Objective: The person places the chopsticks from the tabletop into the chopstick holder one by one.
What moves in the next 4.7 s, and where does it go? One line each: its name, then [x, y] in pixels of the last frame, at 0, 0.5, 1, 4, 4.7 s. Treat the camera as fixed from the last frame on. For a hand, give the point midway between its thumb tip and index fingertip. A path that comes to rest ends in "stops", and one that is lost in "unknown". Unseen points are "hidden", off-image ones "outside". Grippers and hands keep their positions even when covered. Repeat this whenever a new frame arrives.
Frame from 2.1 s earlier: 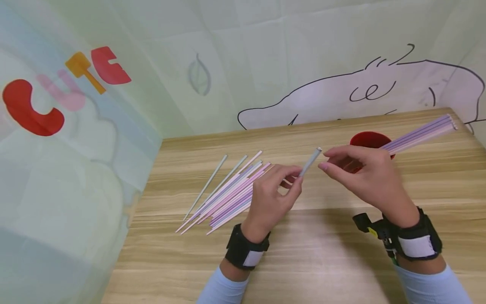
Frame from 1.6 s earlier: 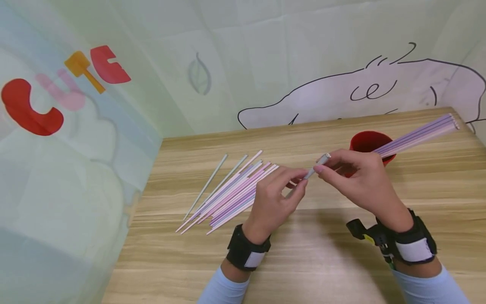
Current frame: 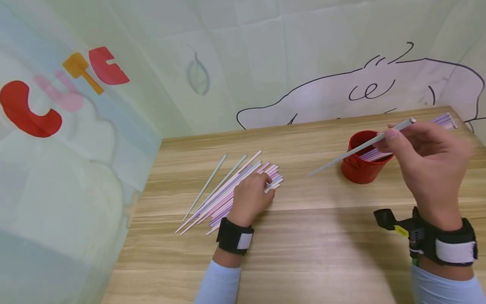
pale green chopstick: [363, 147] [381, 141] [400, 137] [417, 142] [406, 147]
left hand: [263, 185] [257, 191] [255, 191] [271, 176] [271, 176]
right hand: [378, 133] [399, 127] [420, 119] [452, 117] [451, 119]

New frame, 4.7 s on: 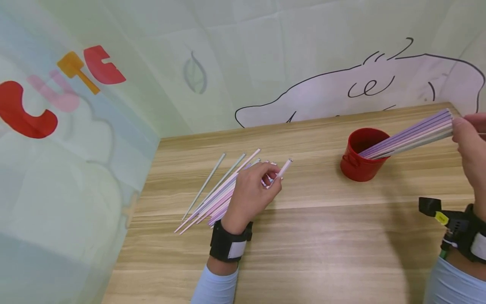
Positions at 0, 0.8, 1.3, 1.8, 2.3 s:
pale pink chopstick: [276, 179] [278, 177] [282, 175] [285, 175] [290, 176]
left hand: [269, 175] [272, 174] [277, 171] [281, 172] [286, 174]
right hand: [451, 115] [428, 116] [385, 126] [333, 149] [306, 170]

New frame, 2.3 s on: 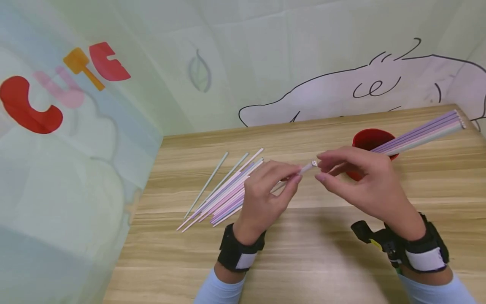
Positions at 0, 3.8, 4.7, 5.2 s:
pale pink chopstick: [295, 176] [420, 145] [414, 146] hidden
left hand: [291, 173] [270, 178] [274, 173] [269, 163]
right hand: [310, 170] [454, 128] [415, 126] [370, 135]

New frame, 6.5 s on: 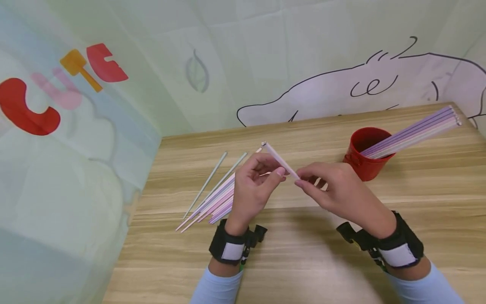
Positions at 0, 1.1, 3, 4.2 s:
pale pink chopstick: [292, 173] [425, 127] [415, 143] [391, 151]
left hand: [272, 166] [260, 176] [250, 191] [253, 187]
right hand: [287, 180] [416, 115] [454, 109] [395, 122]

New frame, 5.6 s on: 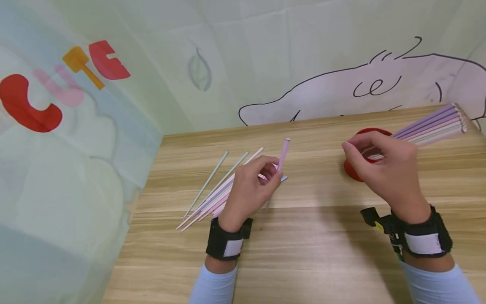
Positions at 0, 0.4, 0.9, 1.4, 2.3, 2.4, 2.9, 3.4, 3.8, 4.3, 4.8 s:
pink chopstick: [279, 169] [296, 170] [305, 171] [327, 163] [440, 142] [443, 143] [452, 144] [441, 145] [435, 148] [432, 152] [437, 146]
blue chopstick: [283, 180] [283, 180] [283, 180] [283, 180] [283, 180] [283, 180] [283, 180] [283, 180] [283, 180] [274, 194] [274, 186]
left hand: [272, 169] [288, 171] [295, 176] [290, 174] [271, 173] [270, 175] [260, 187] [259, 189] [256, 191] [254, 192] [257, 183]
right hand: [337, 147] [309, 164] [295, 176] [317, 162] [439, 119] [446, 118] [451, 116] [442, 124] [433, 135] [436, 137] [464, 125]

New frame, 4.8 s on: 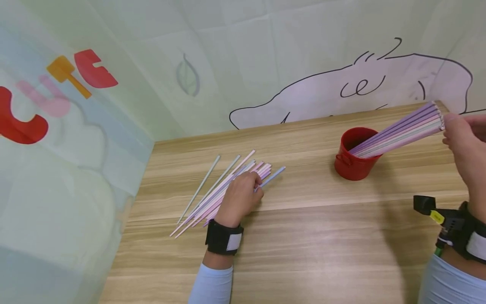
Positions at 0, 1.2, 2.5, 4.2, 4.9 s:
blue chopstick: [260, 186] [259, 171] [288, 169] hidden [410, 134]
left hand: [250, 186] [262, 172] [281, 179] [249, 179] [245, 187]
right hand: [444, 118] [355, 132] [295, 169] unknown

